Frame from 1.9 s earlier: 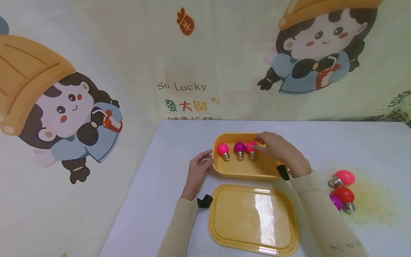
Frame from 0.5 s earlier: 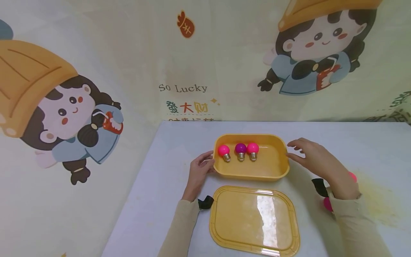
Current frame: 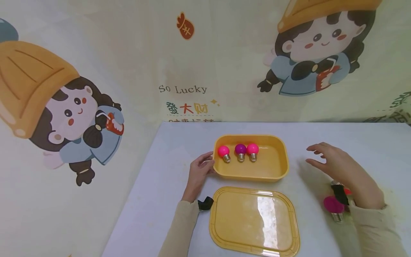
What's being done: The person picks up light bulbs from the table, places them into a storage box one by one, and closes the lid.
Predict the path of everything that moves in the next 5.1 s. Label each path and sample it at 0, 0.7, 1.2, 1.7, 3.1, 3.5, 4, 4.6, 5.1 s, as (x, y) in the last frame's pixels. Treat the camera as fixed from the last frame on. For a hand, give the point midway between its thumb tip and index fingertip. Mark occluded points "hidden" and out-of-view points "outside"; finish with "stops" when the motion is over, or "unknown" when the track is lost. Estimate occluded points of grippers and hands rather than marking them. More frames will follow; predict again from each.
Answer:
coral pink light bulb: (345, 180) (345, 180) (345, 180) (345, 180) (337, 171) (327, 168) (311, 164) (296, 160) (283, 163)
right hand: (309, 158) (330, 166) (343, 174) (343, 177) (334, 172) (323, 169) (306, 164) (290, 161) (278, 163)

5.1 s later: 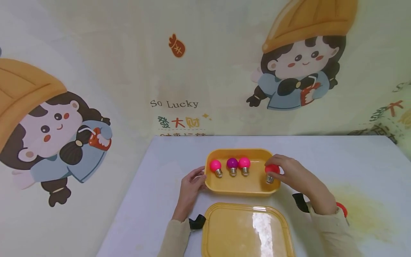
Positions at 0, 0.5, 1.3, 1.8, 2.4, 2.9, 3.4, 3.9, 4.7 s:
coral pink light bulb: (272, 173) (259, 177) (249, 178) (247, 177) (235, 181) stops
right hand: (269, 174) (255, 179) (245, 181) (243, 180) (251, 178) (269, 176) (286, 178) (304, 185) (328, 195)

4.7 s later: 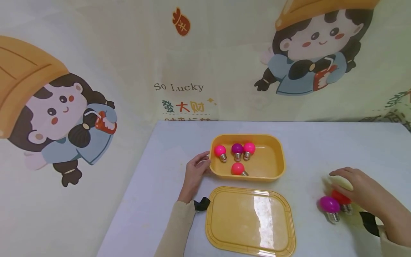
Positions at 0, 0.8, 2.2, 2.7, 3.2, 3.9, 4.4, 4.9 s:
red light bulb: (342, 200) (342, 200) (331, 183) (316, 174) (298, 166) (280, 160) (269, 160) (260, 162)
right hand: (335, 185) (338, 191) (327, 181) (312, 172) (294, 164) (276, 158) (265, 159) (255, 159)

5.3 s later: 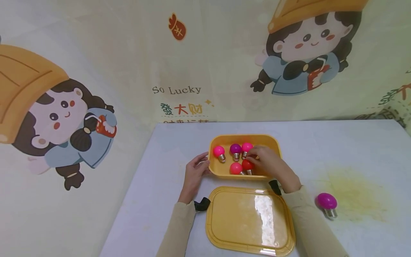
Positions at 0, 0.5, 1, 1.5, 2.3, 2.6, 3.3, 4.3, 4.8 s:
purple light bulb: (328, 204) (328, 204) (328, 204) (328, 204) (328, 204) (328, 204) (328, 204) (326, 198) (318, 189)
right hand: (248, 162) (248, 161) (255, 163) (267, 167) (288, 176) (298, 181) (312, 194) (318, 200) (310, 191)

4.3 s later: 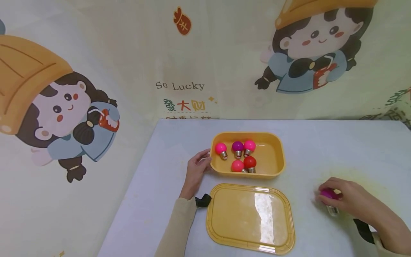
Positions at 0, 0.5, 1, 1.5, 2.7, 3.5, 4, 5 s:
purple light bulb: (329, 198) (322, 190) (311, 182) (299, 177) (276, 158) (266, 156) (263, 154) (263, 151)
right hand: (320, 200) (313, 191) (303, 183) (291, 178) (270, 158) (260, 157) (258, 157) (258, 154)

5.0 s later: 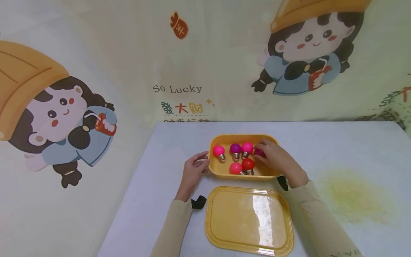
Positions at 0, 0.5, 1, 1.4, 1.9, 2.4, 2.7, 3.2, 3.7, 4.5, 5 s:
yellow plastic box lid: (249, 221) (249, 221) (249, 221) (249, 221) (249, 221) (249, 221) (249, 221) (249, 220) (249, 218) (248, 210) (248, 201)
left hand: (209, 158) (205, 158) (200, 167) (202, 178) (205, 186) (210, 191) (211, 193) (212, 195) (210, 193) (209, 187) (207, 181)
right hand: (255, 156) (260, 154) (269, 161) (280, 169) (290, 181) (283, 192) (280, 196) (278, 198) (279, 195) (279, 186) (282, 180)

